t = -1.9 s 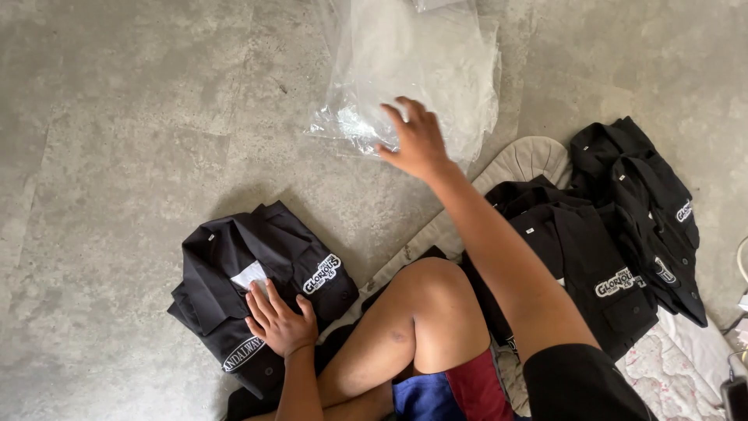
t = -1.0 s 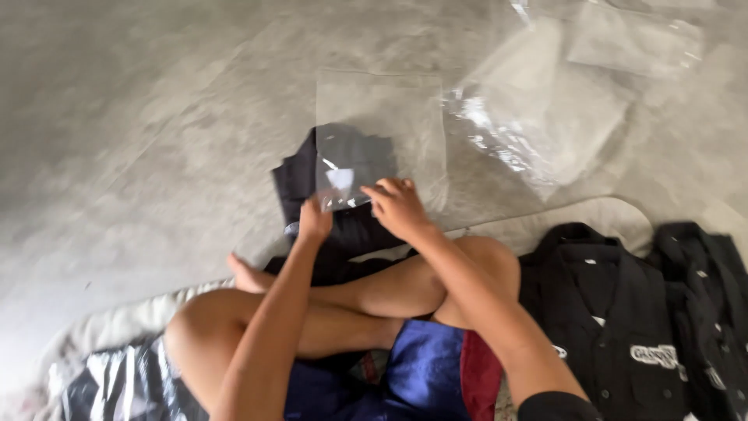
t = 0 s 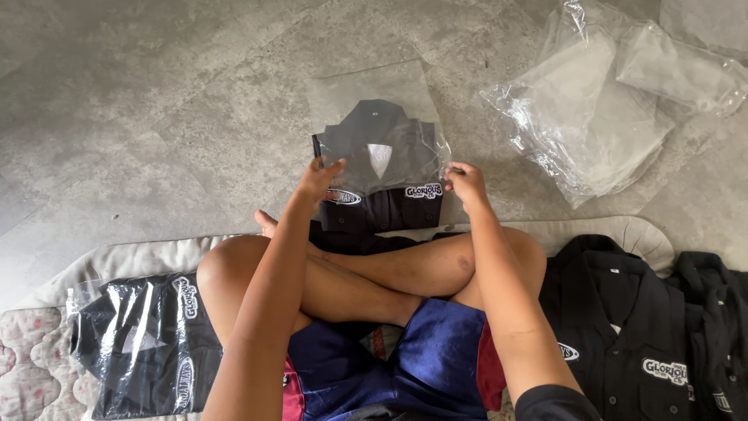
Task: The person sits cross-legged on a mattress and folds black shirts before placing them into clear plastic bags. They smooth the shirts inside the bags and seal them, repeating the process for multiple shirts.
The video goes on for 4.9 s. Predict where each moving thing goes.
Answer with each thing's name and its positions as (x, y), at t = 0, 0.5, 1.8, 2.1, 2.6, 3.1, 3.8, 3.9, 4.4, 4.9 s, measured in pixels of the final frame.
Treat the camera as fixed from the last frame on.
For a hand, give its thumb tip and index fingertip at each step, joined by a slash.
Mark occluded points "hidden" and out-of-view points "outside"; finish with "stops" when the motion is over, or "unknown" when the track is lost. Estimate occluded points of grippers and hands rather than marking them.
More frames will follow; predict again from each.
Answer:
clear plastic bag: (378, 126) (392, 118) (368, 121) (392, 141) (412, 135) (422, 125) (421, 124) (422, 126) (391, 127) (358, 139)
left hand: (344, 159)/(325, 160) (345, 166)/(335, 164) (336, 162)/(337, 167) (344, 162)/(345, 165) (384, 201)/(381, 199) (365, 176)/(361, 167) (339, 171)/(346, 171) (336, 164)/(344, 170) (371, 185)/(357, 160) (340, 177)/(322, 172)
right hand: (447, 170)/(450, 164) (458, 162)/(458, 164) (415, 194)/(414, 196) (439, 166)/(440, 170) (438, 162)/(444, 162) (431, 170)/(437, 166) (460, 161)/(460, 166) (468, 159)/(467, 164) (430, 198)/(429, 190) (420, 186)/(447, 181)

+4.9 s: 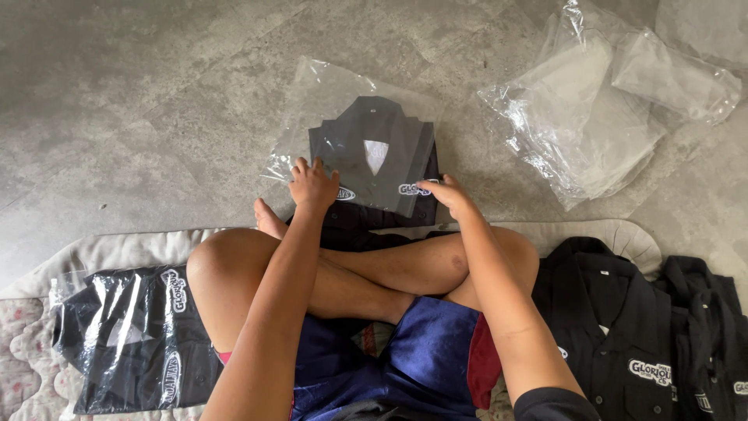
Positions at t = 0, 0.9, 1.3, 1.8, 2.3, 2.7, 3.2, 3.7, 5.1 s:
folded black shirt with white logos: (374, 165) (426, 137) (412, 140) (413, 143) (414, 143) (426, 161) (425, 158) (422, 160) (435, 183)
clear plastic bag: (356, 134) (327, 123) (310, 129) (289, 143) (283, 142) (289, 144) (290, 140) (289, 145) (287, 134)
left hand: (337, 172)/(319, 166) (342, 170)/(328, 148) (345, 174)/(328, 162) (336, 182)/(312, 171) (335, 189)/(338, 162) (345, 194)/(342, 185) (381, 194)/(363, 188) (390, 189)/(374, 189) (350, 192)/(345, 187)
right hand: (417, 184)/(444, 179) (440, 176)/(453, 184) (406, 204)/(419, 156) (389, 205)/(417, 177) (391, 206)/(400, 169) (382, 214)/(402, 188) (421, 141)/(415, 109) (423, 136)/(430, 111) (412, 193)/(410, 164)

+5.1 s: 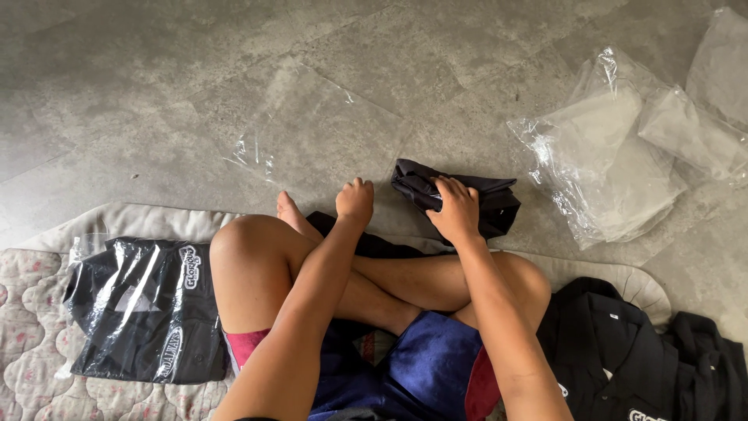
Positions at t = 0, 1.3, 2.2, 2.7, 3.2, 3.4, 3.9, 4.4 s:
folded black shirt with white logos: (456, 201) (442, 192) (430, 173) (426, 179) (407, 170) (399, 170) (389, 163) (384, 158)
clear plastic bag: (318, 134) (362, 132) (376, 133) (378, 145) (372, 128) (374, 118) (374, 116) (373, 122)
left hand: (368, 199)/(365, 194) (408, 195)/(402, 191) (423, 221)/(411, 204) (381, 191)/(359, 200) (369, 178)/(351, 175) (361, 179)/(344, 171) (424, 190)/(411, 144) (426, 202)/(429, 194)
right hand: (430, 208)/(433, 180) (416, 175)/(426, 154) (414, 215)/(411, 191) (457, 202)/(490, 195) (443, 184)/(452, 198) (430, 189)/(426, 194) (402, 201)/(410, 189) (406, 200)/(424, 194)

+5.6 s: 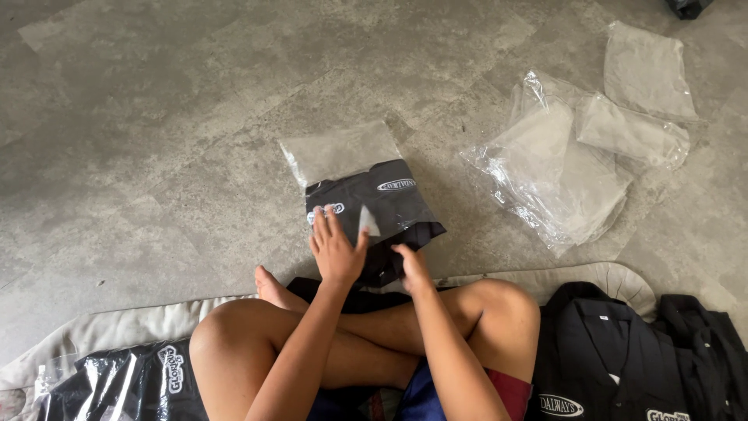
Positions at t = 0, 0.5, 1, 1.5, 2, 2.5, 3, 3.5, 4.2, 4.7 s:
folded black shirt with white logos: (372, 216) (359, 215) (360, 218) (377, 216) (373, 216) (375, 219) (386, 212) (376, 211) (395, 202) (380, 205)
clear plastic bag: (356, 185) (349, 194) (358, 204) (370, 200) (369, 206) (374, 214) (388, 214) (377, 214) (397, 213) (381, 208)
left hand: (366, 231)/(328, 208) (400, 252)/(402, 243) (419, 275)/(412, 265) (341, 225)/(332, 241) (409, 259)/(398, 214) (370, 226)/(342, 204) (361, 234)/(332, 239) (430, 294)/(426, 290) (376, 237)/(374, 234) (343, 239)/(323, 237)
right hand: (388, 244)/(397, 242) (389, 256)/(388, 254) (396, 243)/(395, 239) (401, 240)/(400, 240) (382, 239)/(398, 222) (395, 241)/(399, 244) (401, 229)/(419, 242) (400, 246)/(413, 246) (407, 218)/(432, 220) (377, 287)/(365, 259)

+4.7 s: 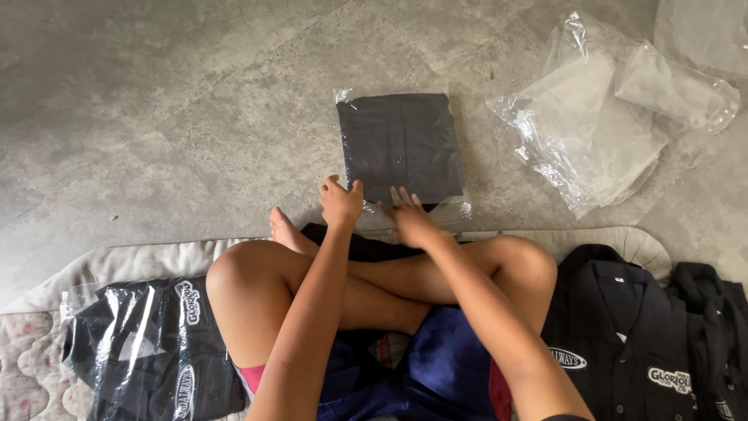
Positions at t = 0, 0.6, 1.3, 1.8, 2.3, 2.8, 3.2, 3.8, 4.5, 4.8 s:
folded black shirt with white logos: (399, 150) (399, 138) (402, 131) stops
clear plastic bag: (400, 153) (398, 150) (398, 143) stops
left hand: (358, 183)/(338, 180) (354, 186)/(349, 188) (356, 189)/(342, 167) (398, 221)/(409, 198) (399, 216)/(408, 202) (402, 220)/(406, 183) (396, 206)/(394, 198) (392, 198)/(389, 200) (372, 203)/(372, 203) (370, 192)/(362, 197)
right hand: (391, 234)/(379, 206) (455, 165)/(455, 168) (446, 185)/(453, 183) (425, 192)/(425, 185) (420, 214)/(418, 213) (415, 208)/(413, 197) (418, 197)/(416, 195) (430, 202)/(429, 201) (435, 186)/(434, 190) (440, 184)/(442, 187)

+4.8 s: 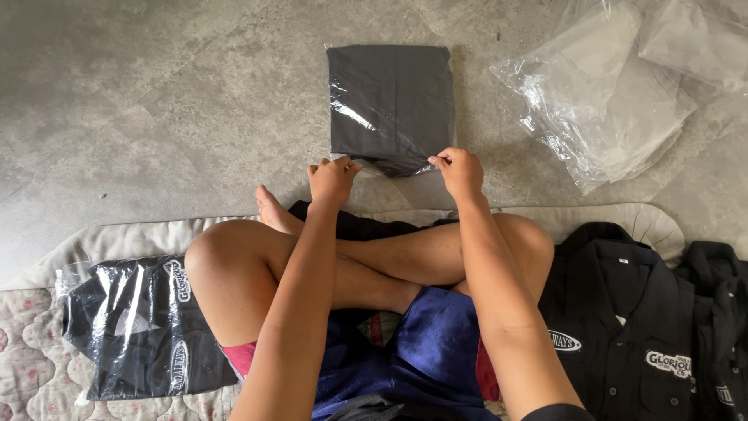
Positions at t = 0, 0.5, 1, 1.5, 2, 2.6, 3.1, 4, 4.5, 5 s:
folded black shirt with white logos: (390, 108) (390, 108) (390, 108) (390, 108) (390, 108) (390, 108) (390, 108) (397, 112) (413, 115) (405, 144)
clear plastic bag: (390, 109) (392, 105) (391, 100) (390, 99) (389, 101) (393, 101) (390, 99) (396, 113) (411, 115) (403, 144)
left hand: (359, 168)/(351, 173) (362, 158)/(346, 161) (391, 166)/(386, 157) (386, 187)/(394, 156) (370, 183)/(381, 155) (358, 173)/(360, 150) (362, 172)/(361, 149) (381, 165)/(376, 157) (332, 113)/(351, 130) (328, 148)/(316, 151)
right hand: (432, 159)/(435, 162) (434, 156)/(441, 158) (426, 154)/(439, 157) (399, 181)/(395, 166) (417, 181)/(420, 154) (428, 173)/(432, 154) (405, 162)/(398, 149) (423, 150)/(426, 133) (474, 132)/(468, 134) (449, 142)/(459, 146)

